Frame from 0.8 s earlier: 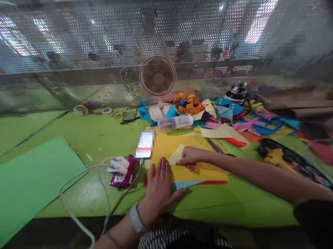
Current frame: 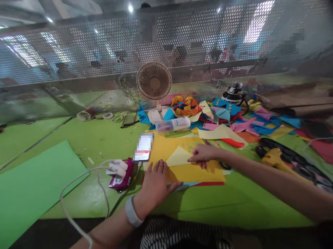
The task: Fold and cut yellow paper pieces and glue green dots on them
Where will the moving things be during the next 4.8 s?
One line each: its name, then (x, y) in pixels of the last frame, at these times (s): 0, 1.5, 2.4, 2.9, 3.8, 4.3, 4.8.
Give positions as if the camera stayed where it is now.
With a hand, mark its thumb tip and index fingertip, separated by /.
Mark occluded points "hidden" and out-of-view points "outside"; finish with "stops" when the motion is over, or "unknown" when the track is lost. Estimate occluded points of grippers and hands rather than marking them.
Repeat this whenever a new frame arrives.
pale yellow folded paper triangle: (180, 157) (179, 159) (176, 159) (180, 144) (181, 152) (183, 153) (184, 153)
left hand: (180, 183)/(167, 165) (173, 168)/(162, 173) (163, 163)/(156, 171) (179, 151)/(174, 162) (178, 147)/(177, 154) (180, 150)/(183, 152) (180, 150)/(183, 147)
right hand: (189, 162)/(199, 164) (186, 167)/(196, 168) (187, 166)/(188, 160) (187, 153)/(190, 154) (189, 147)/(192, 151) (188, 152)/(190, 152) (189, 150)/(188, 150)

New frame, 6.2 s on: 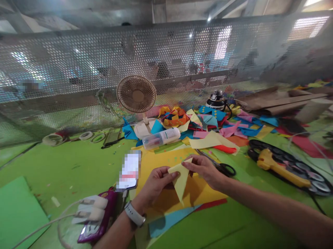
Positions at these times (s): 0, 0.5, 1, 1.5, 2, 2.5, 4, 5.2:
pale yellow folded paper triangle: (180, 178) (180, 178) (180, 183) (181, 186) (183, 200) (180, 193) (181, 172) (169, 157)
left hand: (178, 174)/(179, 176) (178, 175)/(178, 178) (177, 174)/(178, 177) (178, 174)/(179, 181) (182, 181)/(182, 190) (177, 178)/(178, 185) (175, 170)/(176, 176) (164, 161)/(166, 163)
right hand: (185, 164)/(185, 167) (186, 162)/(186, 169) (186, 162)/(187, 173) (185, 164)/(186, 175) (185, 179)/(185, 182) (192, 170)/(192, 173) (188, 161)/(191, 173) (229, 172)/(231, 170)

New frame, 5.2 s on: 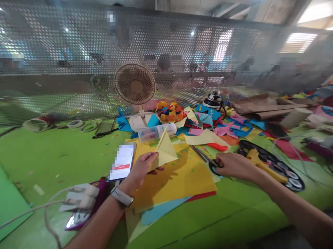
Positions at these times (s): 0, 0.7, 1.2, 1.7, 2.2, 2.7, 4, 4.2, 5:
black-handled scissors: (209, 162) (202, 166) (198, 170) stops
right hand: (220, 167)/(222, 166) (201, 173)/(203, 170) (198, 177)/(201, 176) stops

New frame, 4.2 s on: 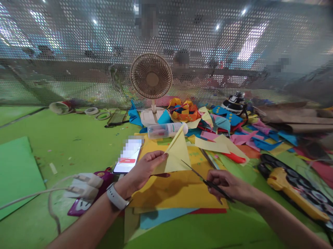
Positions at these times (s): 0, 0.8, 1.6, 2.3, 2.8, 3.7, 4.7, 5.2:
pale yellow folded paper triangle: (176, 154) (176, 154) (180, 158) (183, 163) (184, 165) (186, 166) (185, 166) (179, 160)
black-handled scissors: (207, 183) (207, 181) (206, 181) (204, 181) (204, 183) (204, 183) (204, 183) (217, 165)
left hand: (168, 156)/(169, 160) (168, 155)/(172, 157) (172, 158)/(174, 163) (176, 163)/(177, 167) (177, 164)/(179, 169) (178, 166)/(179, 171) (178, 166)/(178, 172) (174, 161)/(174, 165)
right hand: (207, 191)/(211, 190) (206, 192)/(213, 188) (206, 193)/(211, 190) (205, 195)/(211, 190) (203, 193)/(209, 190) (202, 193)/(208, 191) (202, 193)/(209, 191) (218, 170)/(220, 171)

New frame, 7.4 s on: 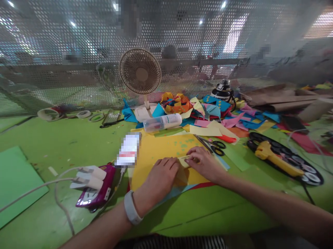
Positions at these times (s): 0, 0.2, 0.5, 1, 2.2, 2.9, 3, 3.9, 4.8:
pale yellow folded paper triangle: (183, 165) (183, 164) (183, 164) (183, 164) (182, 162) (183, 162) (183, 162) (188, 168) (189, 170)
left hand: (175, 173)/(181, 165) (174, 174)/(180, 165) (173, 173)/(180, 165) (173, 173)/(180, 166) (182, 179)/(187, 167) (185, 180)/(186, 168) (186, 181)/(186, 167) (192, 172)/(181, 179) (191, 177)/(180, 178)
right hand: (188, 160)/(190, 165) (188, 160)/(191, 164) (188, 161)/(189, 165) (188, 159)/(190, 165) (188, 159)/(190, 164) (188, 162)/(190, 158) (189, 161)/(191, 157) (191, 167)/(197, 166) (194, 169)/(198, 167)

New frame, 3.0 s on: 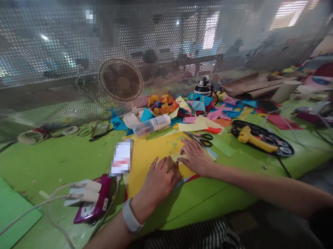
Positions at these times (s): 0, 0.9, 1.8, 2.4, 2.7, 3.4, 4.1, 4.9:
pale yellow folded paper triangle: (175, 160) (180, 165) (182, 166) (180, 168) (180, 167) (180, 168) (180, 168) (176, 170)
left hand: (179, 177)/(179, 164) (183, 167)/(175, 176) (183, 172)/(174, 176) (172, 169)/(175, 159) (172, 169)/(175, 159) (177, 176)/(176, 159) (179, 180)/(175, 158) (182, 190)/(176, 159)
right hand: (181, 158)/(182, 154) (184, 163)/(189, 161) (186, 164)/(190, 162) (182, 174)/(198, 170) (187, 175)/(200, 172) (184, 178)/(195, 175) (185, 176)/(199, 178) (183, 169)/(177, 167)

